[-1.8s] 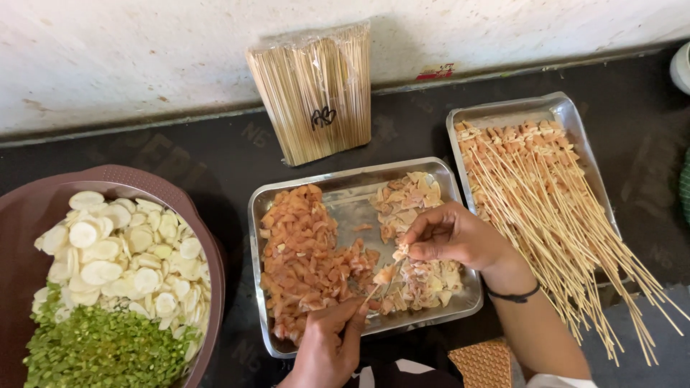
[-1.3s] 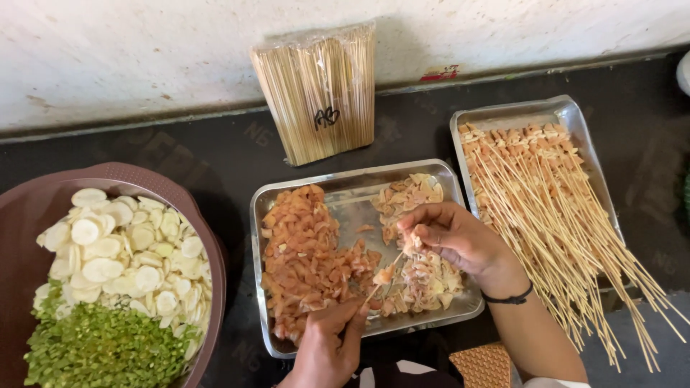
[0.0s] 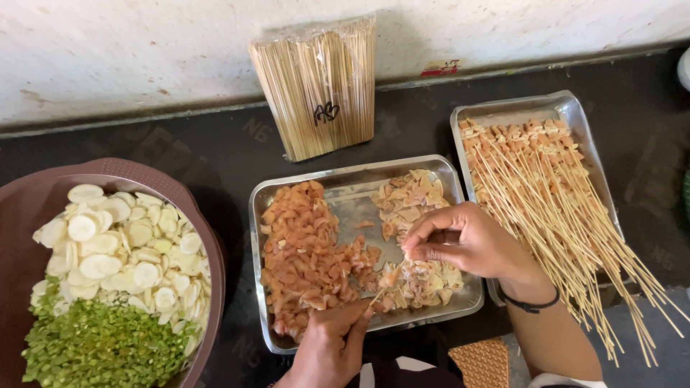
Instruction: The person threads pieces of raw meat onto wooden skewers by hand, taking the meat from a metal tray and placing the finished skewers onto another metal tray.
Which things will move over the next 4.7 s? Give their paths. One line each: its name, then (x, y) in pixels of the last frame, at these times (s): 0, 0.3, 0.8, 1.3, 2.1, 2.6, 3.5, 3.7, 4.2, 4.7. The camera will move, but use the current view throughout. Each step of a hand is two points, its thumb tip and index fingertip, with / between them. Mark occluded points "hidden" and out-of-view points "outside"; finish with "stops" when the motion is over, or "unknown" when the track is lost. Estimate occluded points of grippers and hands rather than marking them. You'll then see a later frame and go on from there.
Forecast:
wooden skewer with raw meat: (383, 290) (384, 294) (389, 296) (388, 296) (392, 299) (386, 294) (390, 304) (391, 307) stops
pale piece of raw meat: (412, 254) (411, 260) (408, 266) (412, 256) (412, 263) (411, 259) (403, 275) (403, 278) (409, 290) (417, 262)
left hand: (367, 314)/(374, 309) (369, 321)/(376, 312) (372, 323)/(383, 321) (371, 323)/(384, 321) (373, 325)/(385, 328) (371, 316)/(380, 319) (377, 327)/(387, 332) (378, 328)/(388, 335) (374, 323)/(387, 328) (377, 321)/(387, 326)
right hand: (415, 256)/(408, 249) (415, 262)/(407, 254) (415, 272)/(406, 263) (417, 253)/(413, 262) (413, 262)/(408, 264) (422, 253)/(411, 256) (409, 279)/(398, 284) (407, 279)/(399, 291) (409, 292)/(390, 278) (427, 263)/(415, 247)

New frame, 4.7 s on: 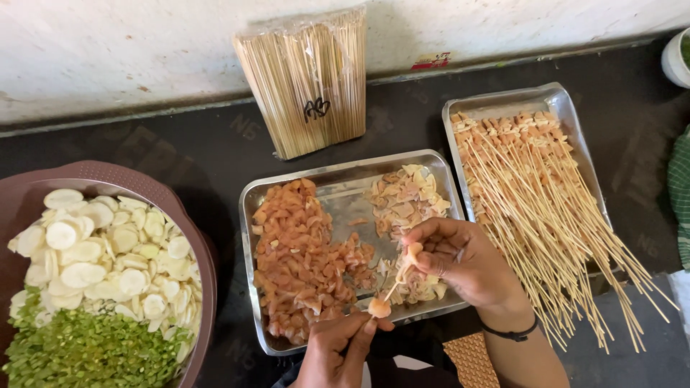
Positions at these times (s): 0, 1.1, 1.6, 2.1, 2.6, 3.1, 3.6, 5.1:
wooden skewer with raw meat: (379, 307) (379, 305) (367, 295) (368, 293) (369, 295) (367, 292) (368, 284) (374, 287)
pale piece of raw meat: (410, 260) (402, 264) (385, 257) (388, 262) (380, 275) (379, 265) (378, 257) (386, 257)
left hand: (370, 320)/(381, 325) (371, 321)/(382, 322) (359, 314)/(362, 313) (359, 314)/(358, 298) (361, 318)/(362, 302) (360, 309)/(372, 312) (362, 305)/(366, 323) (366, 307)/(377, 324)
right hand: (420, 261)/(408, 244) (409, 252)/(398, 245) (393, 250)/(380, 238) (391, 251)/(378, 240) (386, 262)/(372, 277) (392, 270)/(382, 240) (365, 291)/(351, 296) (382, 274)/(364, 283)

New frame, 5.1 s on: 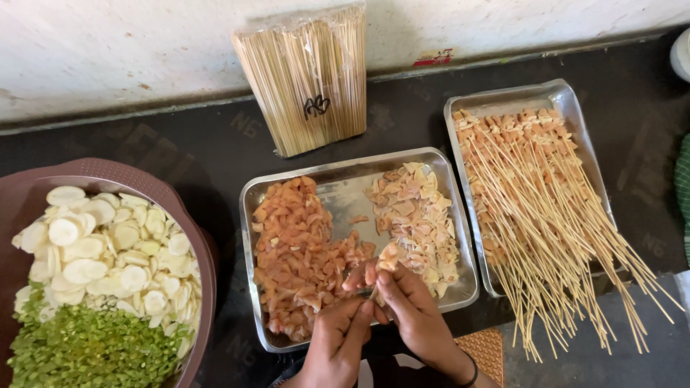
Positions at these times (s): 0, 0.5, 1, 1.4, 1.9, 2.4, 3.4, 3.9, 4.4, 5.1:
wooden skewer with raw meat: (376, 287) (376, 288) (376, 281) (379, 284) (387, 296) (386, 298) (378, 289) stops
pale piece of raw meat: (388, 257) (387, 255) (391, 252) (399, 263) (403, 270) (406, 269) (396, 268) (393, 266) stops
left hand: (368, 306)/(379, 323) (367, 307)/(381, 325) (368, 300)/(374, 293) (369, 305)/(373, 303) (374, 317)/(384, 327) (374, 321)/(383, 332) (364, 312)/(365, 299) (362, 312)/(360, 302) (362, 314)/(362, 304) (361, 313)/(361, 297)
right hand: (385, 274)/(366, 282) (388, 271)/(367, 277) (404, 260)/(384, 230) (416, 251)/(391, 259) (415, 265)/(400, 265) (420, 259)/(409, 258) (412, 260)/(401, 259) (408, 263)/(393, 256) (404, 264)/(407, 252) (419, 264)/(407, 247)

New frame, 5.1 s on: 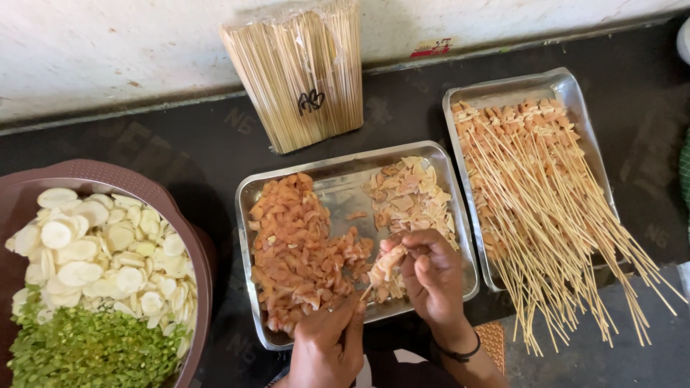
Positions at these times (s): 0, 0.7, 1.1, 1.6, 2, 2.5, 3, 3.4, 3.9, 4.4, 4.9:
wooden skewer with raw meat: (373, 282) (374, 277) (375, 279) (379, 281) (376, 278) (372, 277) (375, 278) (378, 279) (370, 275) (323, 241) (299, 234)
pale piece of raw meat: (391, 257) (390, 248) (388, 254) (388, 260) (385, 253) (384, 246) (382, 254) (383, 255) (379, 250) (327, 217) (307, 207)
left hand: (361, 308)/(360, 292) (366, 299)/(371, 301) (367, 300)/(380, 301) (373, 302)/(387, 300) (370, 302)/(382, 300) (369, 297)/(378, 309) (373, 300)/(384, 303) (375, 301)/(382, 313) (369, 297)/(379, 299) (327, 266)/(340, 272) (300, 259)/(307, 257)
right hand: (418, 259)/(406, 242) (402, 246)/(379, 226) (396, 248)/(372, 245) (400, 250)/(381, 256) (402, 252)/(374, 240) (383, 262)/(365, 271) (398, 242)/(373, 246) (398, 245)/(378, 256) (403, 245)/(369, 223) (379, 231)/(364, 211) (339, 272)/(333, 253)

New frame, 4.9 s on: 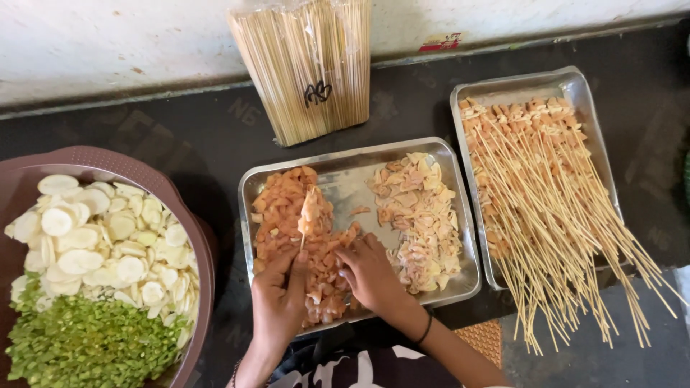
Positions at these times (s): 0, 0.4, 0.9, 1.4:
right hand: (341, 271)/(336, 251) (339, 259)/(336, 258) (341, 274)/(339, 272) (315, 252)/(319, 247)

